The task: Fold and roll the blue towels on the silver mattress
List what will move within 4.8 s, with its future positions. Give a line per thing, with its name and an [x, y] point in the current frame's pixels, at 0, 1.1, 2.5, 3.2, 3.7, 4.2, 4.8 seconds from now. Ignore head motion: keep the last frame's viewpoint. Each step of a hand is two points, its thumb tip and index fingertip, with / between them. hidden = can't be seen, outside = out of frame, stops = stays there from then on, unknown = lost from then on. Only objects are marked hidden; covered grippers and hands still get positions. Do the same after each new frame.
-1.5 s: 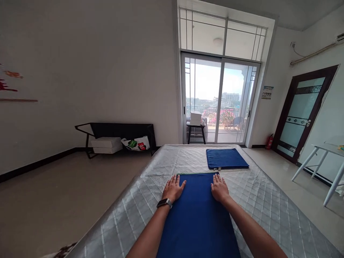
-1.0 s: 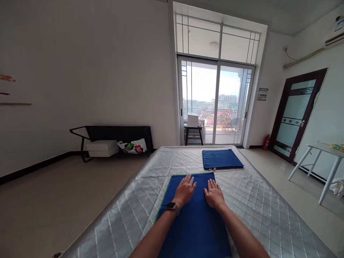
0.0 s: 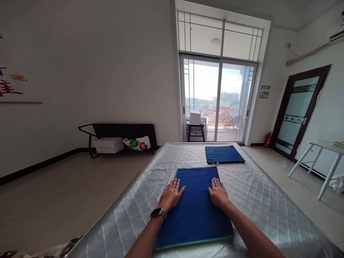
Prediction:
left hand: [184, 187]/[178, 179] [197, 200]/[195, 190] [210, 213]/[206, 199] [176, 231]/[174, 214] [167, 252]/[172, 231] outside/[170, 246] [225, 220]/[227, 211]
right hand: [209, 186]/[212, 178] [209, 189]/[212, 181] [212, 213]/[216, 198] [212, 212]/[216, 198] [215, 224]/[216, 208] [226, 234]/[219, 220] [231, 235]/[223, 232]

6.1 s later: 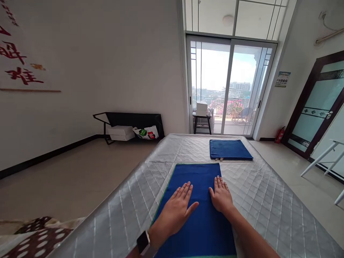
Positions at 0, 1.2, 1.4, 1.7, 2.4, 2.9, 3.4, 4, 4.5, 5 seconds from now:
left hand: [195, 204]/[193, 188] [184, 184]/[177, 176] [184, 185]/[177, 176] [180, 187]/[176, 177] [193, 171]/[190, 165] [188, 167]/[183, 162] [199, 180]/[194, 172] [183, 178]/[178, 171] [184, 178]/[178, 171] [192, 184]/[191, 181]
right hand: [210, 187]/[215, 178] [210, 174]/[214, 167] [210, 169]/[214, 164] stops

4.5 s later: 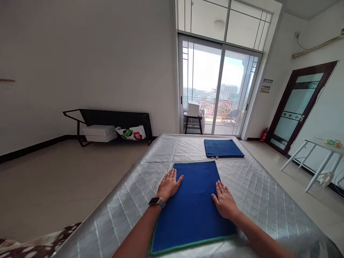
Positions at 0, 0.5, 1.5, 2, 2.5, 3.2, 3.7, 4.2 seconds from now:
blue towel with green trim: [195, 199] [195, 199] [194, 197] [197, 196] [215, 190] [240, 200] [232, 152] [224, 134]
left hand: [182, 176]/[175, 169] [193, 180]/[190, 178] unknown
right hand: [212, 191]/[216, 181] [214, 190]/[216, 181] [215, 162]/[215, 163] [216, 158]/[215, 160] [253, 161]/[252, 161] [301, 166]/[291, 163] [263, 128]/[264, 130] [246, 136]/[248, 135]

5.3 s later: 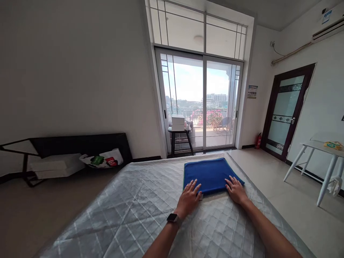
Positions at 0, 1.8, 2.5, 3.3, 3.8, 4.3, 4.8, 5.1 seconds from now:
blue towel with green trim: [210, 175] outside outside [161, 257] [174, 245] outside outside outside
left hand: [198, 193]/[200, 186] outside outside [72, 217]/[105, 195] outside outside outside outside
right hand: [228, 184]/[226, 178] outside outside [224, 188]/[212, 177] [229, 257]/outside outside outside outside

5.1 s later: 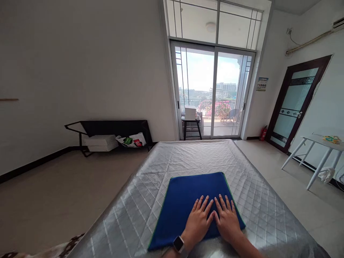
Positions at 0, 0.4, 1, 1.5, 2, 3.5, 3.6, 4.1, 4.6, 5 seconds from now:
left hand: [213, 211]/[213, 198] [181, 224]/[176, 208] [191, 211]/[183, 198] [197, 201]/[192, 190] [167, 209]/[168, 199] [188, 177]/[187, 171] [206, 181]/[206, 174] [180, 183]/[176, 177] [181, 183]/[177, 177] [190, 180]/[189, 175]
right hand: [213, 210]/[214, 196] [214, 209]/[219, 196] [216, 210]/[221, 196] [217, 211]/[222, 197] [213, 179]/[214, 172] [212, 178]/[214, 171] [212, 178]/[214, 171] [212, 178]/[215, 171] [214, 181]/[216, 173] [213, 181]/[216, 173]

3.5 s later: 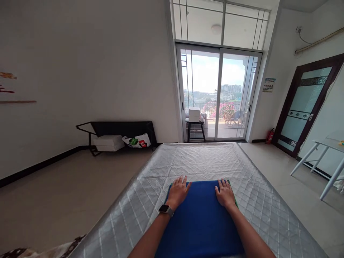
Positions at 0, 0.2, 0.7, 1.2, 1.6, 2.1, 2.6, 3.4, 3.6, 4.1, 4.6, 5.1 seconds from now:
left hand: [191, 184]/[190, 177] [210, 189]/[209, 181] [181, 190]/[178, 183] [183, 189]/[179, 182] [192, 186]/[191, 181] [201, 191]/[201, 183] [183, 189]/[182, 182] [183, 190]/[181, 183] [201, 186]/[200, 181] [194, 186]/[194, 181] [180, 186]/[180, 180] [200, 191]/[199, 182]

